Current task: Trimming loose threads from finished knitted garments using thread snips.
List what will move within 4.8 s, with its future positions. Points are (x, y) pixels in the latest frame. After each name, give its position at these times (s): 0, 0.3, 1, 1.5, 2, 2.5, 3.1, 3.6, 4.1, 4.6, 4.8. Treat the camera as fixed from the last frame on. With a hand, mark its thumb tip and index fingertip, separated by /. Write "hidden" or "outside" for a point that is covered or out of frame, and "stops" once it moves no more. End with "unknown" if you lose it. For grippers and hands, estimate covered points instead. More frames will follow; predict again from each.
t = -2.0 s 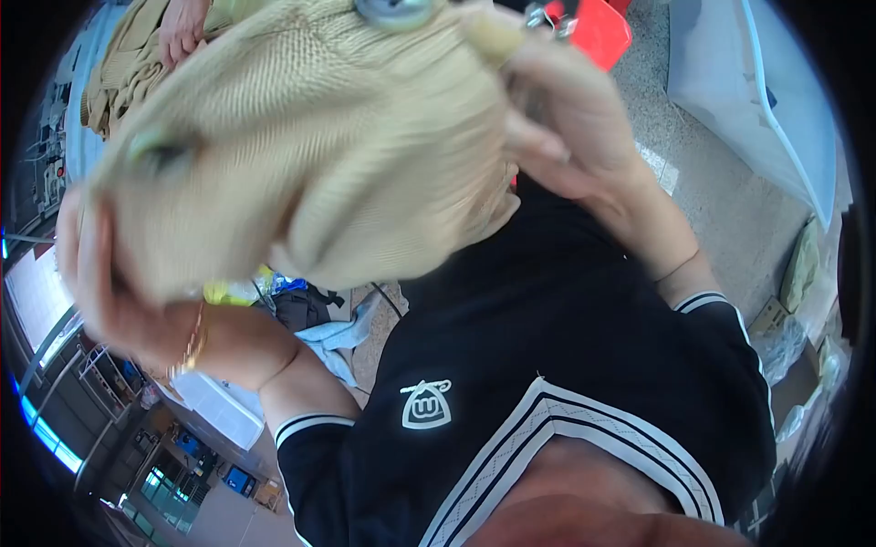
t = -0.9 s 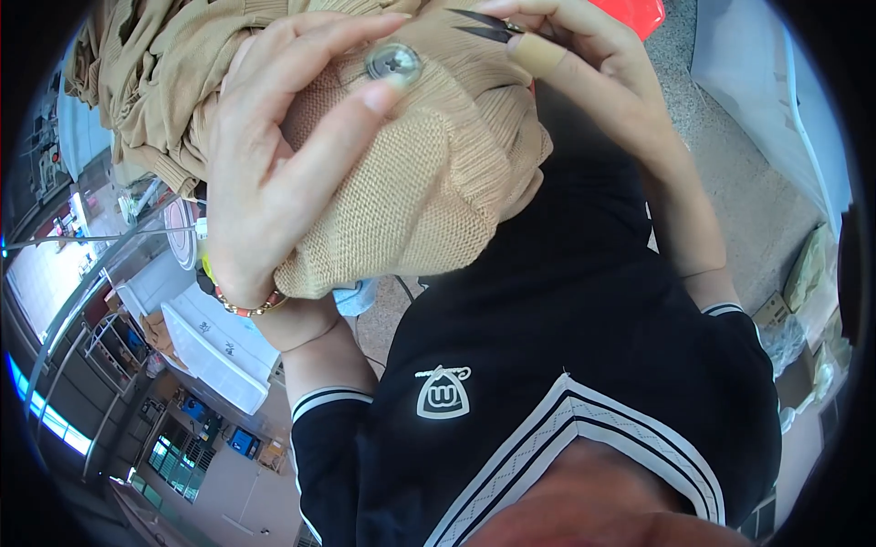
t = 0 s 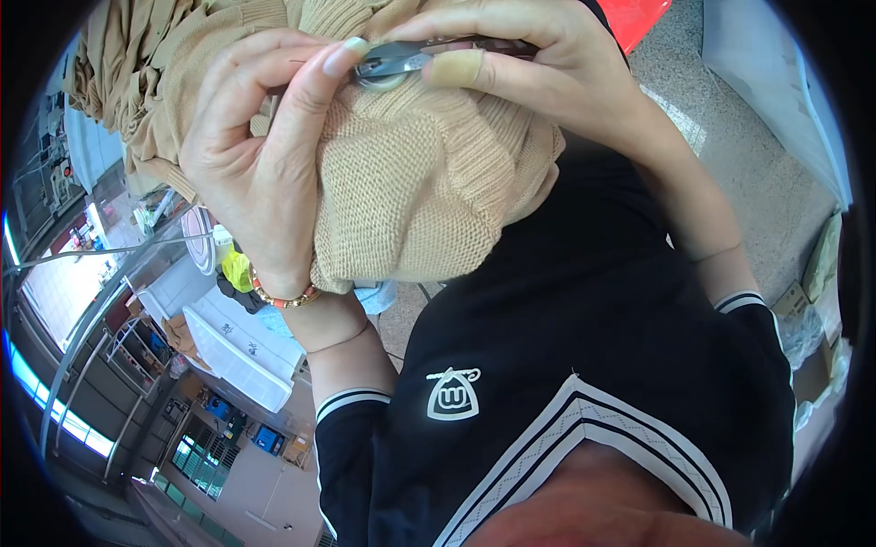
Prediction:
beige knitted cardigan with buttons: (418, 157) (414, 160) (403, 170) (404, 156) (406, 152) (414, 152) (408, 153) (413, 150) (418, 149) (391, 155) (391, 151)
metal thread snips: (438, 55) (431, 51) (456, 47) (469, 38) (465, 34) (461, 36) (424, 42) (425, 39) (420, 34) (525, 31) (485, 49)
left hand: (346, 56)/(334, 48) (314, 53)/(309, 46) (345, 119)/(346, 77) (341, 72)/(328, 64) (346, 50)/(354, 42) (342, 42)/(354, 31) (337, 47)/(348, 37) (339, 44)/(347, 37) (323, 37)/(330, 27) (213, 128)/(218, 104) (247, 168)/(274, 149)
right hand: (436, 79)/(390, 29) (431, 70)/(388, 28) (417, 86)/(393, 39) (410, 58)/(389, 40) (422, 76)/(389, 20) (472, 68)/outside (449, 41)/(432, 6) (458, 14)/outside (448, 4)/outside (464, 64)/(457, 32) (451, 97)/(454, 77)

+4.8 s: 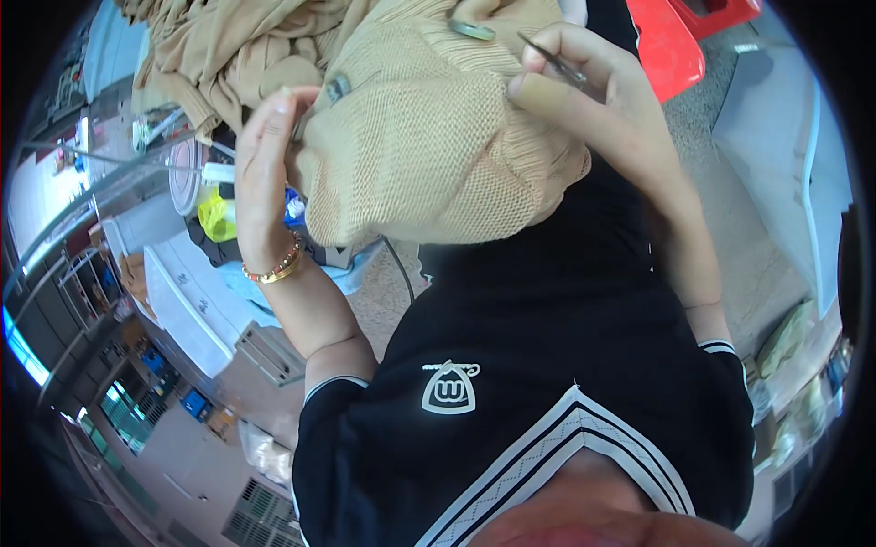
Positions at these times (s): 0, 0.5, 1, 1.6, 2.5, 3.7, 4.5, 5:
beige knitted cardigan with buttons: (438, 126) (424, 129) (491, 111) (475, 114) (506, 128) stops
metal thread snips: (561, 66) (713, 35) (686, 41) (589, 69) (634, 70) (588, 61) (573, 53) (556, 53)
left hand: (283, 99)/(312, 92) (202, 156)/(204, 127) (366, 117)/(361, 87) (337, 139)/(333, 100) (494, 28)/(522, 15) (498, 23)/(500, 21) (502, 31)/(504, 24) (505, 31)/(506, 22)
right hand: (518, 94)/(524, 79) (642, 33)/(615, 21) (654, 30)/(656, 39) (554, 65)/(528, 35) (592, 70)/outside (582, 91)/(601, 26) (578, 84)/(590, 32) (570, 66)/(558, 17)

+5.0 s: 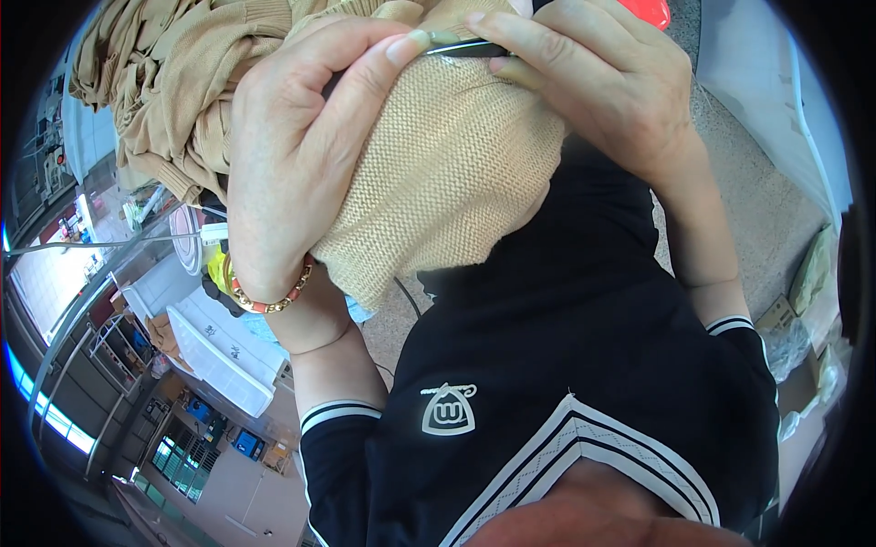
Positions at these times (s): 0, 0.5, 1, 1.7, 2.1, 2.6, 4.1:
beige knitted cardigan with buttons: (438, 150) (395, 164) (380, 185) (374, 186) (377, 190) (372, 190) (380, 186)
metal thread snips: (476, 49) (545, 27) (404, 99) (350, 105) (364, 95) (346, 110) (377, 56)
left hand: (402, 51)/(409, 37) (245, 185)/(251, 158) (295, 179)/(306, 146) (281, 152)/(288, 130) (285, 155)/(292, 127) (286, 153)/(294, 131) (309, 153)/(301, 139)
right hand: (496, 58)/(465, 10) (513, 72)/outside (413, 164)/(345, 68) (403, 121)/(292, 99) (417, 99)/(323, 78) (408, 102)/(320, 104) (413, 116)/(332, 21)

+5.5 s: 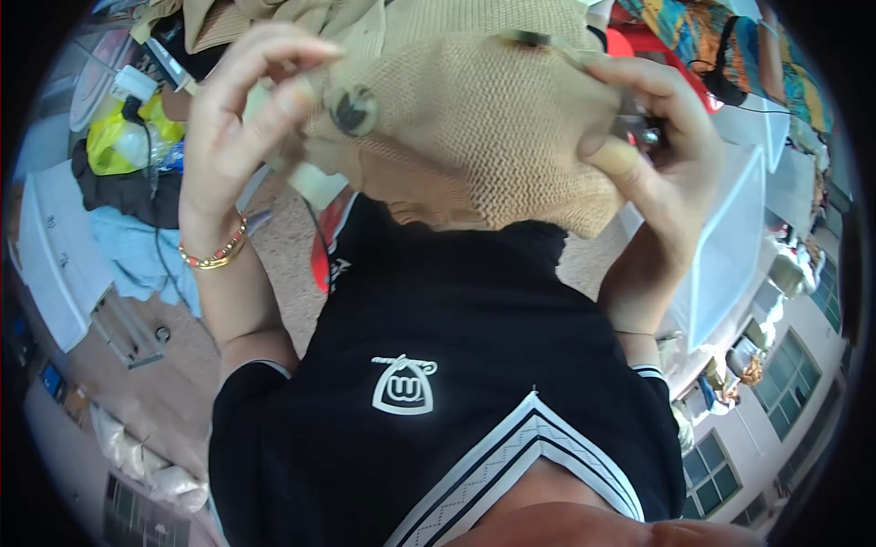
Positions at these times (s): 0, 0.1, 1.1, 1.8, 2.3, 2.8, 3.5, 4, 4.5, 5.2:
beige knitted cardigan with buttons: (465, 116) (456, 119) (545, 133) (569, 151) (586, 159) (545, 150) (586, 158) (590, 150) (573, 145) (581, 144)
metal thread snips: (643, 131) (642, 128) (671, 146) (657, 184) (651, 152) (652, 150) (648, 142) (655, 121) (647, 112) (653, 118)
left hand: (316, 70)/(332, 24) (314, 135)/(321, 76) (525, 67)/(556, 32) (588, 76)/(598, 59) (623, 55)/(620, 53) (567, 60)/(571, 50) (623, 54)/(629, 56) (633, 43)/(639, 34) (614, 22)/(620, 18) outside
right hand: (581, 140)/(591, 64) (571, 140)/(593, 80) (649, 132)/(662, 125) (621, 196)/(657, 171) (633, 171)/(647, 115) (631, 169)/(650, 116) (626, 159)/(653, 109) (640, 143)/(661, 99) (640, 145)/(674, 101) (640, 138)/(671, 100)

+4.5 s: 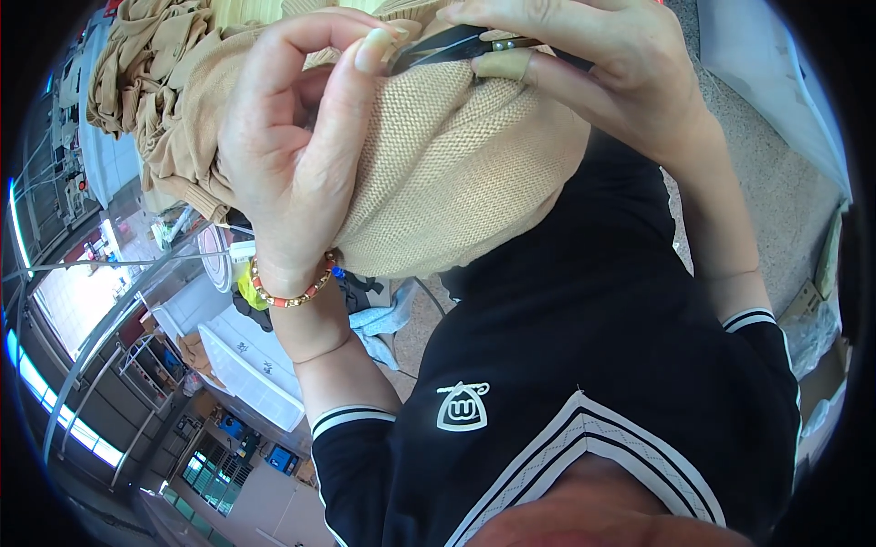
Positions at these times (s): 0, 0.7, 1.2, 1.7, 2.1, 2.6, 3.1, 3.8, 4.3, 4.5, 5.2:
beige knitted cardigan with buttons: (452, 153) (434, 162) (408, 179) (412, 183) (414, 181) (417, 186) (417, 184) (401, 191) (402, 193) (405, 189) (375, 196)
metal thread snips: (476, 45) (489, 40) (521, 30) (439, 103) (414, 115) (401, 128) (423, 109) (387, 136) (347, 138) (354, 126) (405, 100)
left hand: (344, 52)/(351, 31) (246, 71)/(255, 41) (316, 213)/(295, 189) (366, 193)/(330, 164) (364, 186)/(333, 164) (369, 185)/(337, 166) (354, 182)/(332, 168) (314, 166)/(298, 158) (302, 167)/(289, 161) (299, 160)/(287, 156) (246, 209)/(243, 186)
right hand: (526, 69)/(470, 5) (509, 69)/(475, 4) (481, 107)/(457, 1) (470, 137)/(380, 89) (457, 144)/(391, 77) (435, 146)/(373, 97) (453, 150)/(388, 72) (422, 154)/(357, 104) (402, 144)/(318, 98) (419, 128)/(356, 84) (398, 139)/(354, 67)

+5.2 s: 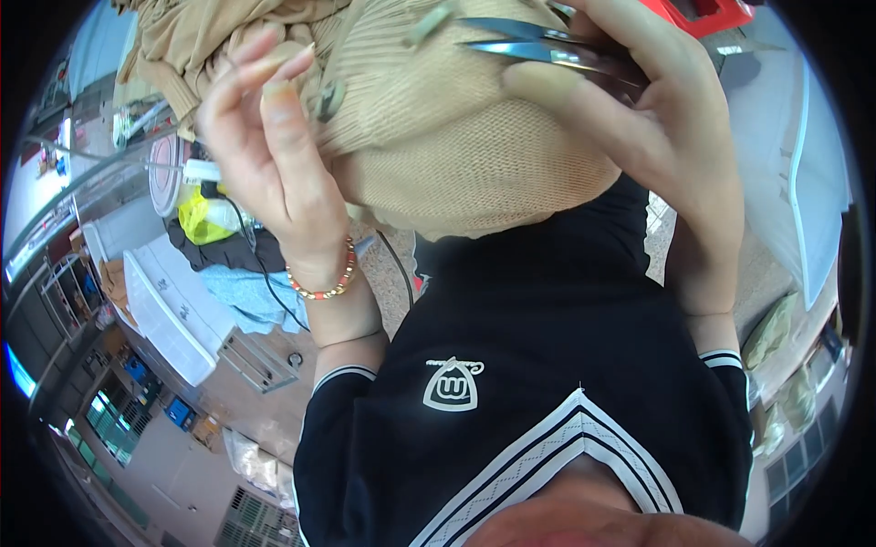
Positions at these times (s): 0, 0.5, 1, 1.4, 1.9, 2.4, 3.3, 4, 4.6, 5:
beige knitted cardigan with buttons: (458, 120) (466, 125) (503, 115) (485, 149) (482, 144) (496, 136) (503, 134) (488, 133) (503, 129) (491, 104)
metal thread snips: (554, 46) (717, 55) (738, 95) (523, 99) (518, 56) (529, 45) (519, 55) (588, 129) (636, 61) (669, 63)
left hand: (277, 79)/(278, 57) (281, 118)/(297, 93) (405, 129)/(401, 71) (409, 126)/(407, 68) (416, 112)/(409, 73) (402, 79)/(405, 59) (405, 58)/(387, 48) (459, 158)/(397, 71) (398, 128)/(377, 67) (262, 76)/(226, 68)
right hand: (524, 76)/outside (659, 71)/(663, 39) (678, 91)/(683, 28) (539, 105)/(487, 34) (512, 79)/(455, 44) (538, 72)/(492, 28) (567, 85)/(525, 24) (571, 160)/(538, 90) (604, 98)/(595, 25) (640, 81)/(664, 50)

